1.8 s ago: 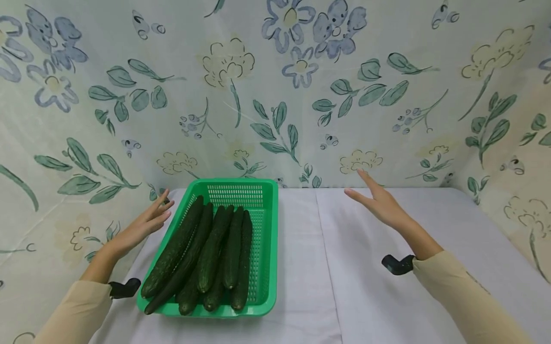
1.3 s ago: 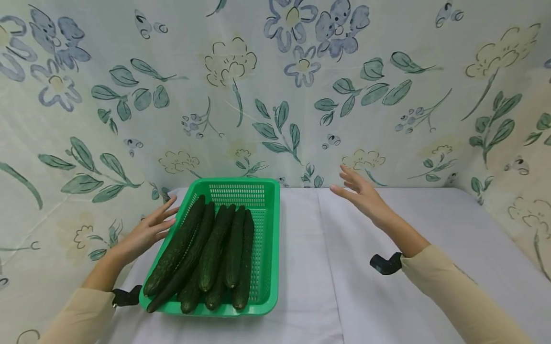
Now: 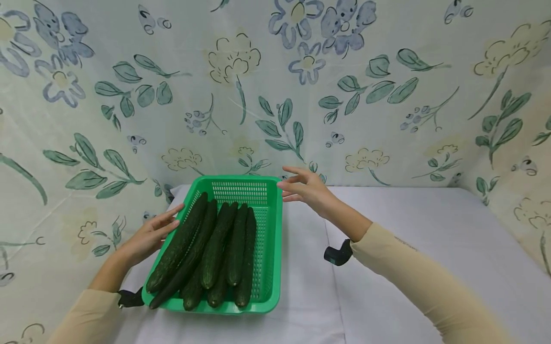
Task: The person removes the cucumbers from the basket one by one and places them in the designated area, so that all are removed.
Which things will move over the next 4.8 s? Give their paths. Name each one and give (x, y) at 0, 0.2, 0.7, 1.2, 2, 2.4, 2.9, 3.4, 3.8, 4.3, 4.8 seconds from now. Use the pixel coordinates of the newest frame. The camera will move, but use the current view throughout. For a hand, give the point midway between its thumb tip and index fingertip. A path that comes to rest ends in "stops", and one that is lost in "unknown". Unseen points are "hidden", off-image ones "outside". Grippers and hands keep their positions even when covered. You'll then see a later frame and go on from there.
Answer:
dark green cucumber: (238, 245) (238, 245) (238, 245) (238, 245) (236, 245) (236, 244) (237, 243) (241, 238) (242, 236) (250, 232) (265, 230)
right hand: (286, 176) (274, 182) (257, 197) (244, 212) (237, 224) (236, 226) (238, 221) (242, 214) (243, 212) (251, 206) (266, 203)

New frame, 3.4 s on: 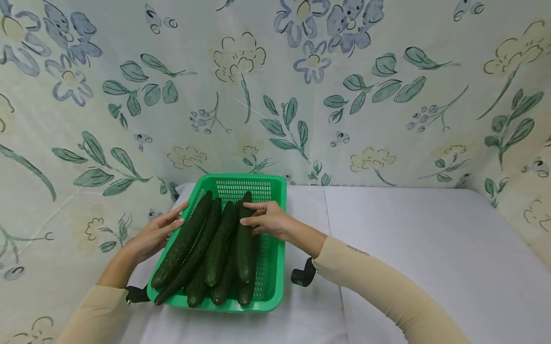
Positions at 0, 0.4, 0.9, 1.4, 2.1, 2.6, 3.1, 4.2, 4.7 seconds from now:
dark green cucumber: (244, 237) (246, 235) (254, 231) (269, 230) (293, 229) (304, 235) (305, 242) (310, 248) (309, 248)
right hand: (246, 213) (247, 210) (255, 205) (270, 202) (296, 204) (308, 212) (309, 220) (310, 230) (309, 230)

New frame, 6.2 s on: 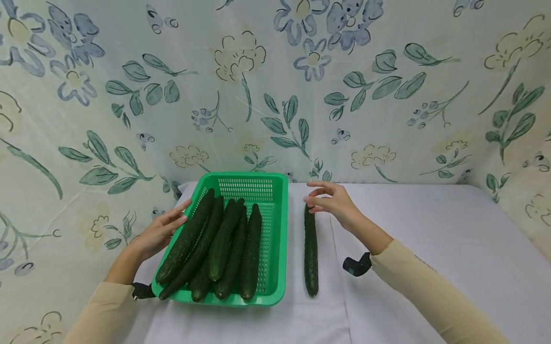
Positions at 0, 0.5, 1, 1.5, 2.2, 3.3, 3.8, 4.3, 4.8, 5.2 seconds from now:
right hand: (310, 192) (295, 187) (273, 197) (256, 210) (252, 218) (249, 232) (249, 234) (248, 233) (249, 226) (251, 221)

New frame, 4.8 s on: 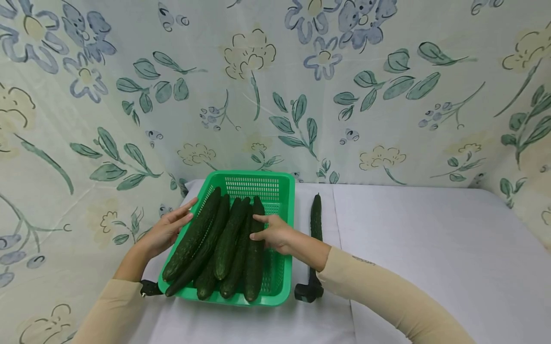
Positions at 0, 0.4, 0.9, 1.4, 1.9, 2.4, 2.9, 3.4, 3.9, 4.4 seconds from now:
dark green cucumber: (256, 247) (258, 244) (262, 239) (271, 239) (284, 238) (308, 237) (333, 237) (341, 240) (344, 245) (345, 247)
right hand: (255, 226) (258, 221) (262, 216) (270, 212) (282, 211) (309, 211) (333, 214) (342, 218) (343, 224) (342, 228)

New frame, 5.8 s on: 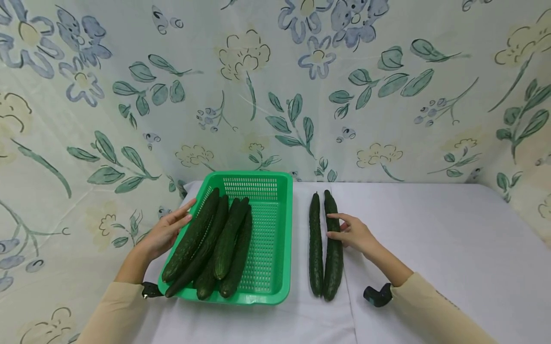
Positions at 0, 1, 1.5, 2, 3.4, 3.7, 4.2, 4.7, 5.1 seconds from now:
right hand: (333, 225) (327, 197) (306, 186) (282, 184) (235, 208) (234, 211) stops

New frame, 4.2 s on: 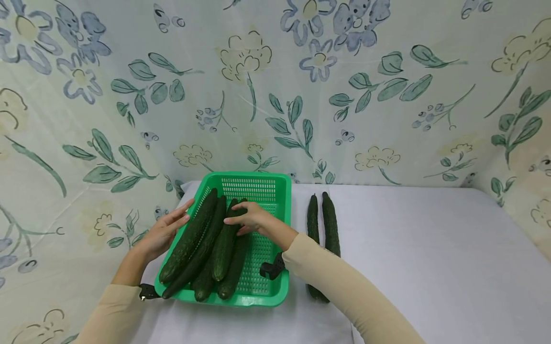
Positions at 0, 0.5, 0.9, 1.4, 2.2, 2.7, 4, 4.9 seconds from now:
dark green cucumber: (226, 239) (225, 239) (226, 238) (227, 236) (232, 224) (245, 219) (308, 221) (333, 228)
right hand: (231, 215) (231, 215) (232, 215) (234, 211) (242, 195) (255, 189) (310, 190) (335, 198)

